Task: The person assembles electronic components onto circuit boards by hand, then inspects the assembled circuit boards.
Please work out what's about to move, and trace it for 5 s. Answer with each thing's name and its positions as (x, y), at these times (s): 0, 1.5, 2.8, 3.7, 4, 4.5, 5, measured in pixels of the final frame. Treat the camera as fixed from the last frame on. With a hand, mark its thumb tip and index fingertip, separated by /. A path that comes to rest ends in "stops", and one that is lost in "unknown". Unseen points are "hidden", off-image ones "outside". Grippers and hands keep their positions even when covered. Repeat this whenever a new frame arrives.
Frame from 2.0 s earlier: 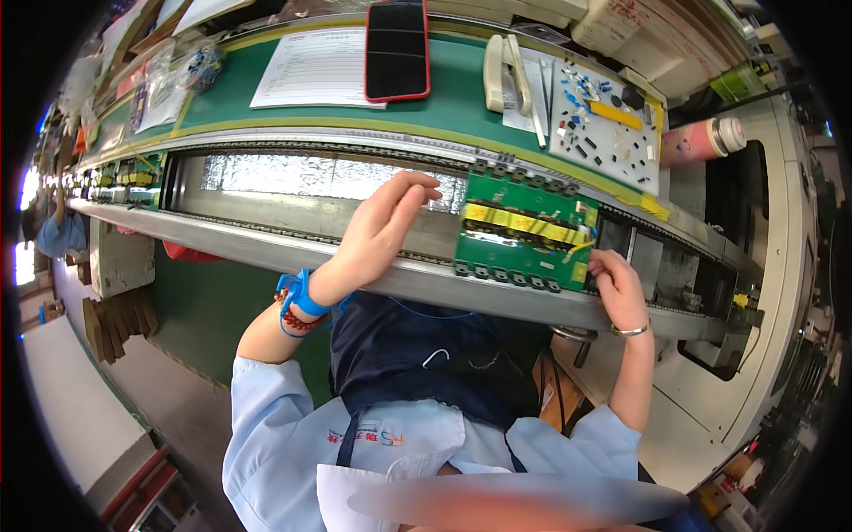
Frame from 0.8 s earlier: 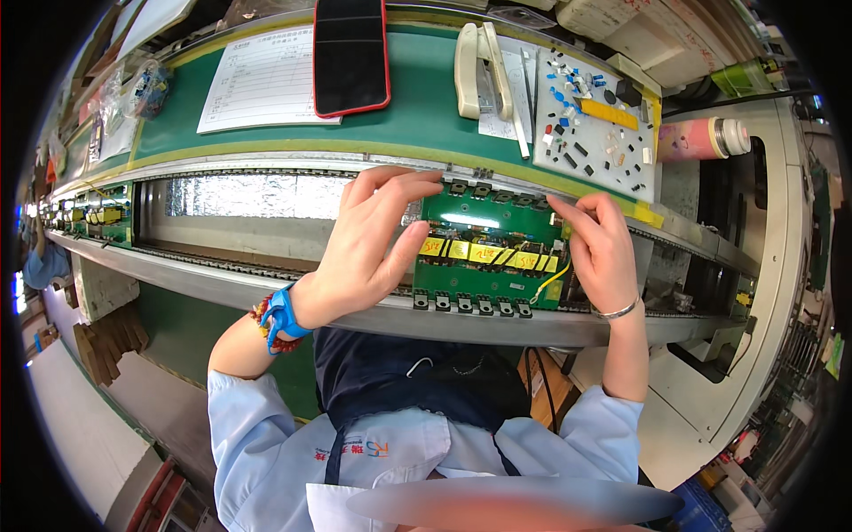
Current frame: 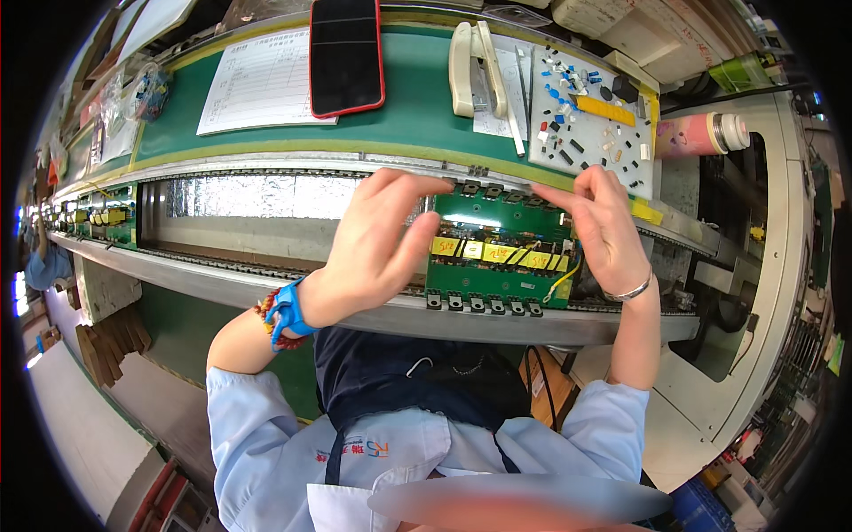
green circuit board with yellow transformers: (501, 253) (540, 239) (437, 233) (452, 238) (457, 238) (467, 243) (478, 246)
left hand: (436, 223)/(441, 185) (505, 231)/(480, 241) (355, 261)/(355, 255) (436, 299)/(435, 280) (440, 295)/(446, 278) (456, 328)/(464, 317) (487, 305)/(485, 305)
right hand: (572, 207)/(545, 191) (521, 272)/(521, 230) (485, 289)/(478, 250) (468, 286)/(461, 243) (474, 290)/(472, 247) (509, 307)/(511, 268) (520, 293)/(533, 249)

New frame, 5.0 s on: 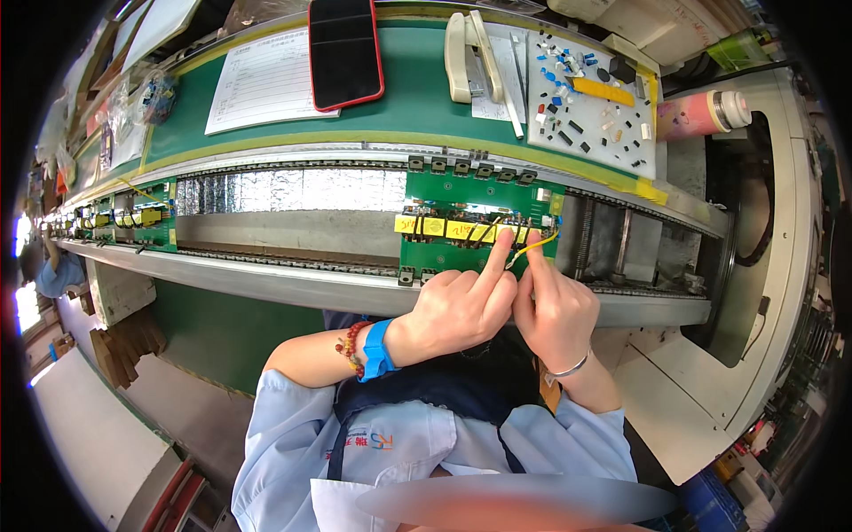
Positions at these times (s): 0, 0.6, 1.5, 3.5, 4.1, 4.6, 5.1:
green circuit board with yellow transformers: (479, 229) (487, 233) (504, 234) (538, 239) (578, 244) (649, 249) (673, 265)
green circuit board with yellow transformers: (146, 215) (146, 215) (146, 215) (146, 215) (146, 215) (178, 204) (195, 193)
left hand: (491, 287)/(488, 287) (516, 292)/(497, 298) (483, 283)/(478, 281) (388, 217)/(388, 202) (348, 249)/(349, 239) (132, 243)/(133, 239) (141, 224)/(152, 222)
right hand: (524, 275)/(534, 229) (534, 284)/(547, 237) (512, 279)/(520, 237) (426, 285)/(429, 244) (453, 250)/(476, 209) (567, 235)/(592, 212) (606, 241)/(628, 227)

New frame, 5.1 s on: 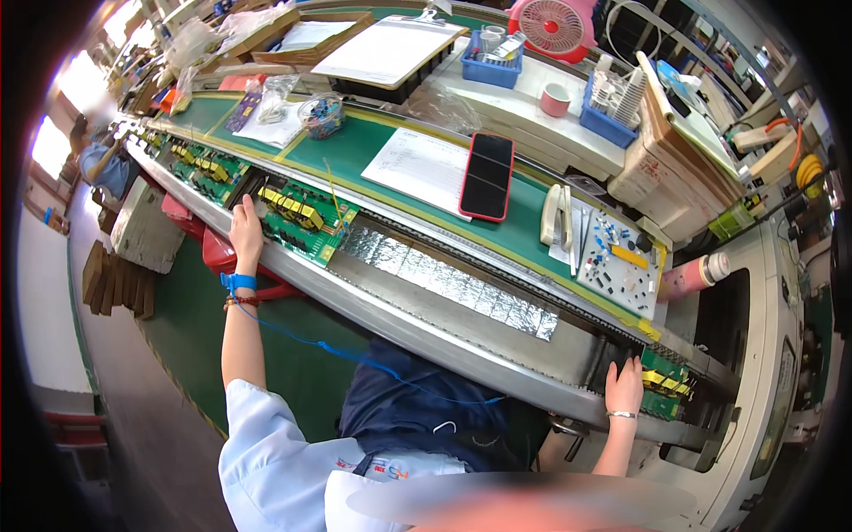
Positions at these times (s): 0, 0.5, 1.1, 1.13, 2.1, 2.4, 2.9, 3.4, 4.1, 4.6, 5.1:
green circuit board with yellow transformers: (663, 383) (673, 380) (704, 397) (706, 396) (698, 373) (698, 373) (698, 373) (698, 373) (698, 373) hidden hidden
green circuit board with yellow transformers: (298, 214) (349, 244) (463, 294) (466, 295) (485, 301) (488, 303) (493, 305) (499, 309) (506, 312) (513, 310) (518, 316)
left hand: (245, 201)/(247, 209) (278, 202)/(287, 234) (379, 260)/(384, 292) (382, 264)/(387, 293) (484, 370)/(494, 345) (487, 365)/(498, 344) (441, 340)/(454, 332) (433, 374)/(448, 362) (463, 257)/(482, 266) (484, 261)/(499, 260) (482, 277)/(494, 266)
right hand: (613, 365)/(631, 357) (624, 361)/(640, 358) (672, 379)/(676, 381) (674, 380)/(679, 381) (529, 347)/(523, 340) (545, 347)/(534, 338) (564, 328)/(567, 314) (567, 317)/(561, 297) (570, 286)/(538, 288) (585, 294)/(560, 287) (579, 310)/(568, 304)

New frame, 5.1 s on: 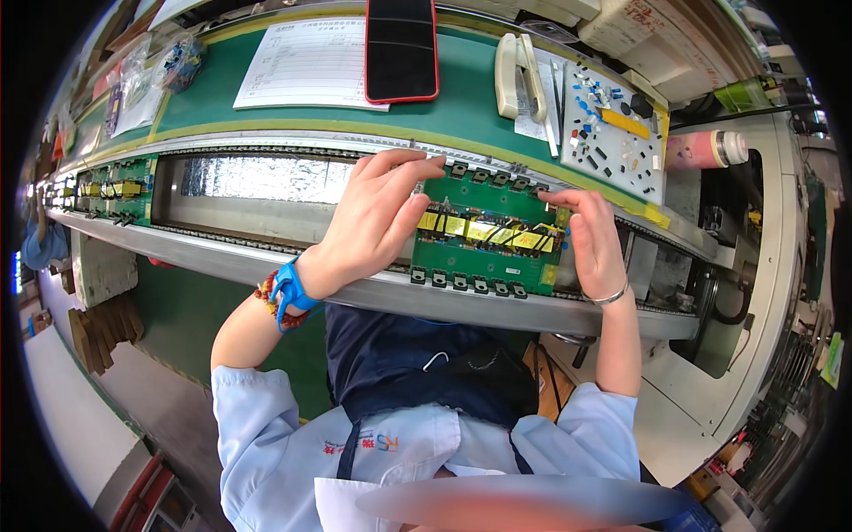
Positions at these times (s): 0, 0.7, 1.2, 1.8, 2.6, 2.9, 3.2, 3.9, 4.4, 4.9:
green circuit board with yellow transformers: (487, 233) (502, 235) (512, 238) (521, 239) (535, 244) (541, 244) (550, 245) (552, 247) (563, 248) (567, 247)
left hand: (422, 196)/(440, 169) (475, 213)/(490, 174) (499, 217)/(505, 179) (455, 191)/(472, 171) (492, 216)/(508, 176) (508, 229)/(515, 183) (493, 223)/(482, 179) (503, 236)/(476, 207) (501, 235)/(485, 214) (549, 297)/(554, 281)
right hand: (572, 216)/(555, 202) (571, 228)/(566, 200) (564, 219)/(558, 193) (572, 200)/(575, 196) (594, 203)/(593, 195) (617, 222)/(616, 209) (581, 286)/(580, 272) (522, 294)/(525, 272) (553, 295)/(554, 275) (578, 291)/(577, 284)

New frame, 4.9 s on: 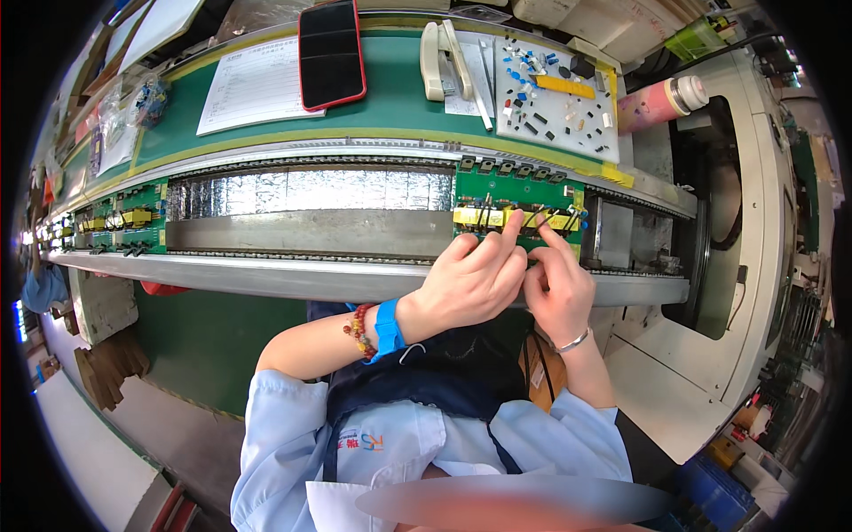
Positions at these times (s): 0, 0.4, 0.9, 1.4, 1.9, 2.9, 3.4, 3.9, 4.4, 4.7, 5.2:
green circuit board with yellow transformers: (519, 218) (525, 223) (531, 222) (537, 226) (541, 231) (561, 228) (563, 228) (569, 229) (611, 233) (653, 250) (666, 245)
green circuit board with yellow transformers: (129, 218) (129, 218) (129, 218) (129, 218) (129, 218) (129, 218) (129, 218) (129, 218) (129, 218) (129, 218) (173, 207)
left hand: (509, 272)/(510, 254) (502, 276)/(508, 265) (500, 268)/(512, 261) (544, 274)/(550, 268) (561, 272)/(556, 277) (519, 219)/(483, 196) (465, 229)/(460, 208) (379, 249)/(388, 237) (361, 266)/(370, 258) (219, 259)/(210, 250) (126, 227)/(145, 228)
right hand: (540, 262)/(536, 254) (534, 271)/(537, 257) (533, 270)/(538, 251) (585, 261)/(588, 232) (582, 265)/(590, 237) (550, 266)/(545, 234) (556, 279)/(549, 254) (448, 255)/(489, 215) (523, 240)/(554, 216) (591, 235)/(614, 221) (612, 229)/(628, 218)

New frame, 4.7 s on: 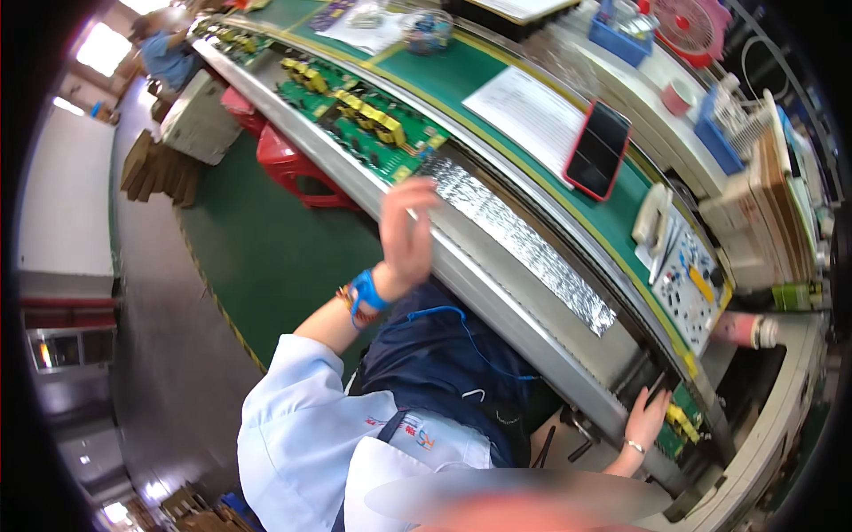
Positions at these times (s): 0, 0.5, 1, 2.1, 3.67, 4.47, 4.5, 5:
green circuit board with yellow transformers: (680, 422) (689, 423) (700, 441) (727, 430) (727, 430) (727, 430) (727, 430) hidden
green circuit board with yellow transformers: (374, 124) (379, 129) (505, 223) (551, 270) (568, 286) (574, 293) (575, 293) (577, 299)
left hand: (420, 210)/(427, 199) (319, 100)/(326, 117) (436, 145)/(436, 192) (459, 212)/(467, 225) (477, 311)/(503, 296) (498, 357)/(522, 340) (499, 356)/(523, 340) (524, 377)/(544, 363)
right hand: (645, 389)/(663, 389) (658, 393)/(671, 393) (676, 417)/(685, 414) (661, 344)/(667, 343) (571, 367)/(571, 353) (552, 363)/(557, 341) (553, 364)/(557, 343) (576, 369)/(582, 360)

